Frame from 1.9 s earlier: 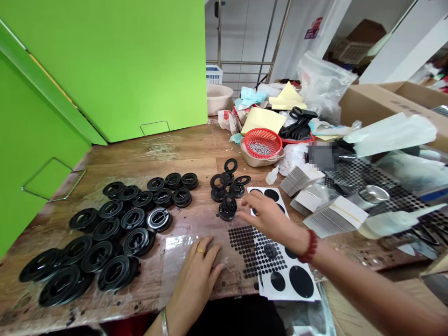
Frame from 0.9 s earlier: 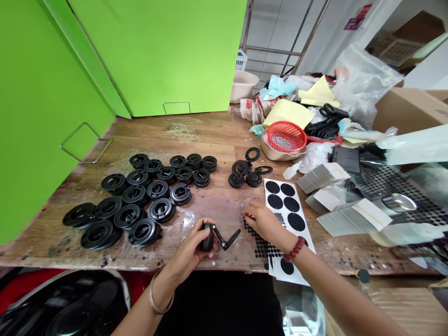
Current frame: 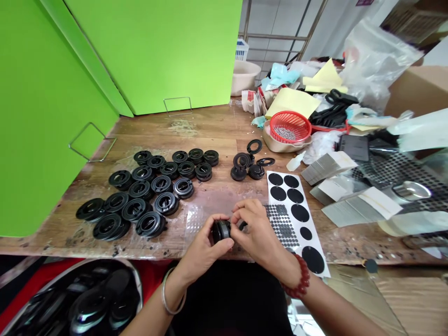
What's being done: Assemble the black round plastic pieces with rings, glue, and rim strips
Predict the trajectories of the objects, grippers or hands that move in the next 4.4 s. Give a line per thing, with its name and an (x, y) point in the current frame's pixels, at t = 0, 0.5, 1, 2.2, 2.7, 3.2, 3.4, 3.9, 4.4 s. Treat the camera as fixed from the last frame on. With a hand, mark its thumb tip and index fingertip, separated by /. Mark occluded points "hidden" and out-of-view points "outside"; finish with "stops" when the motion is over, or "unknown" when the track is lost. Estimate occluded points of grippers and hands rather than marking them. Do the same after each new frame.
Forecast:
black round holder with hinged ring: (222, 231) (223, 235) (226, 236) (207, 223) (208, 224) (213, 229) (214, 231) (225, 233) (208, 227)
left hand: (235, 241)/(228, 222) (237, 245)/(231, 226) (241, 246)/(234, 228) (220, 219)/(210, 214) (219, 220)/(211, 215) (225, 232)/(219, 219) (227, 232)/(219, 221) (235, 235)/(227, 219) (199, 204)/(208, 219)
right hand: (235, 223)/(233, 227) (238, 227)/(237, 232) (240, 226)/(238, 231) (256, 218)/(252, 218) (251, 216)/(247, 221) (237, 218)/(232, 225) (237, 222)/(230, 226) (249, 235)/(240, 231) (251, 213)/(250, 219)

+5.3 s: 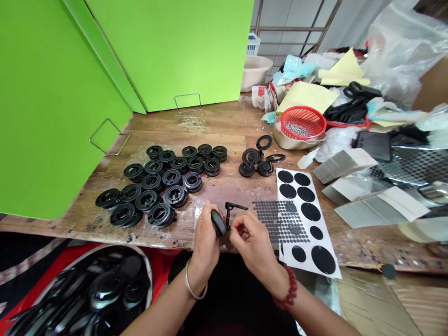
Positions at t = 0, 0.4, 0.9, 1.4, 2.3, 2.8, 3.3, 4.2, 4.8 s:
black round holder with hinged ring: (219, 222) (217, 223) (215, 221) (219, 224) (225, 231) (237, 273) (242, 261) (232, 179) (230, 180)
black round holder with hinged ring: (247, 167) (247, 167) (247, 167) (247, 167) (247, 167) (247, 167) (247, 167) (247, 165) (217, 218)
right hand: (235, 227)/(233, 233) (236, 245)/(221, 231) (259, 206)/(257, 210) (256, 207)/(254, 211) (249, 234)/(234, 223) (243, 249)/(227, 226) (248, 207)/(232, 214) (251, 166)/(249, 161) (257, 203)/(256, 204)

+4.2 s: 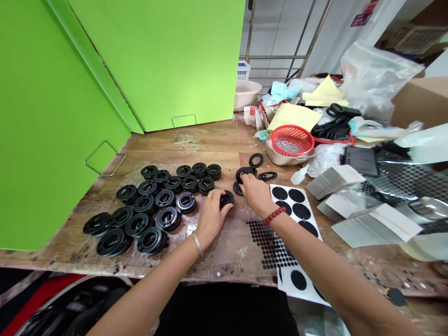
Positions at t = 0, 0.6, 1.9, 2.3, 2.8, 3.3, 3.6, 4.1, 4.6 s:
black round holder with hinged ring: (242, 184) (209, 245) (219, 271) (218, 267) (215, 251) (216, 259) (219, 265) (216, 259) (235, 274)
left hand: (229, 206)/(228, 196) (202, 223)/(212, 229) (212, 237)/(229, 251) (210, 232)/(224, 248) (206, 224)/(217, 238) (208, 230)/(217, 241) (212, 237)/(221, 247) (203, 231)/(214, 242) (245, 297)/(242, 272)
right hand: (245, 184)/(243, 179) (253, 224)/(252, 225) (230, 250)/(229, 258) (242, 252)/(229, 250) (253, 220)/(251, 224) (244, 244)/(241, 250) (241, 250)/(237, 255) (240, 264)/(225, 255) (247, 259)/(244, 246)

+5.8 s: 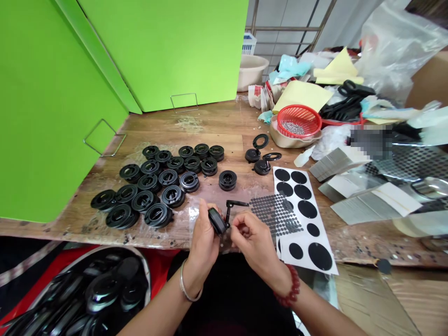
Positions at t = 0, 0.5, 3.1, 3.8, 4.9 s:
black round holder with hinged ring: (218, 221) hidden (222, 219) (222, 168) (224, 172)
black round holder with hinged ring: (262, 166) (262, 166) (262, 166) (252, 152) (210, 219)
right hand: (235, 226)/(234, 232) (240, 244)/(226, 230) (221, 212)/(218, 197) (244, 156)/(246, 153) (257, 204)/(255, 208)

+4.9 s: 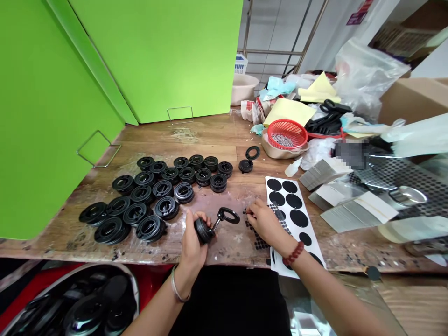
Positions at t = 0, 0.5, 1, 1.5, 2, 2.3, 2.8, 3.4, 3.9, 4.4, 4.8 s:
black round holder with hinged ring: (203, 231) (203, 230) (215, 242) (212, 240) (202, 233) (202, 231) (212, 240) (214, 238) (205, 230) (205, 227) (217, 235)
left hand: (191, 205)/(204, 221) (185, 212)/(208, 225) (206, 232)/(220, 238) (197, 221)/(213, 234) (195, 208)/(206, 227) (195, 208)/(207, 228) (207, 217)/(212, 235) (213, 218)/(219, 224) (208, 208)/(210, 218) (204, 204)/(214, 216) (215, 207)/(224, 221)
right hand: (251, 214)/(249, 218) (247, 225)/(247, 230) (235, 245)/(234, 251) (233, 263)/(217, 250) (248, 211)/(245, 215) (247, 211)/(243, 214) (230, 222)/(228, 230) (241, 233)/(231, 237) (248, 207)/(247, 212) (246, 207)/(244, 210) (227, 220)/(227, 224)

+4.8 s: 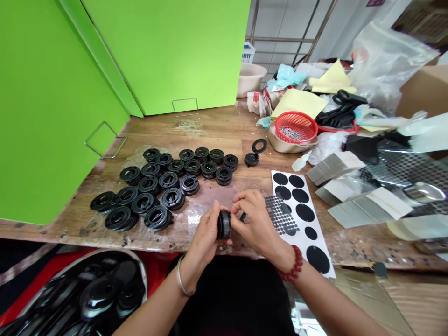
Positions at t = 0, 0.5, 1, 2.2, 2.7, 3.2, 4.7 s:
black round holder with hinged ring: (224, 225) (219, 230) (213, 220) (216, 224) (239, 260) (228, 246) (249, 172)
black round holder with hinged ring: (252, 159) (252, 159) (252, 159) (252, 159) (252, 159) (252, 159) (225, 231)
left hand: (221, 199)/(230, 212) (216, 204)/(224, 217) (212, 197)/(217, 210) (209, 199)/(217, 213) (228, 222)/(249, 238) unknown
right hand: (233, 211)/(233, 216) (245, 223)/(233, 218) (253, 211)/(251, 214) (236, 233)/(227, 221) (241, 212)/(224, 211) (230, 226)/(211, 220) (247, 214)/(247, 189)

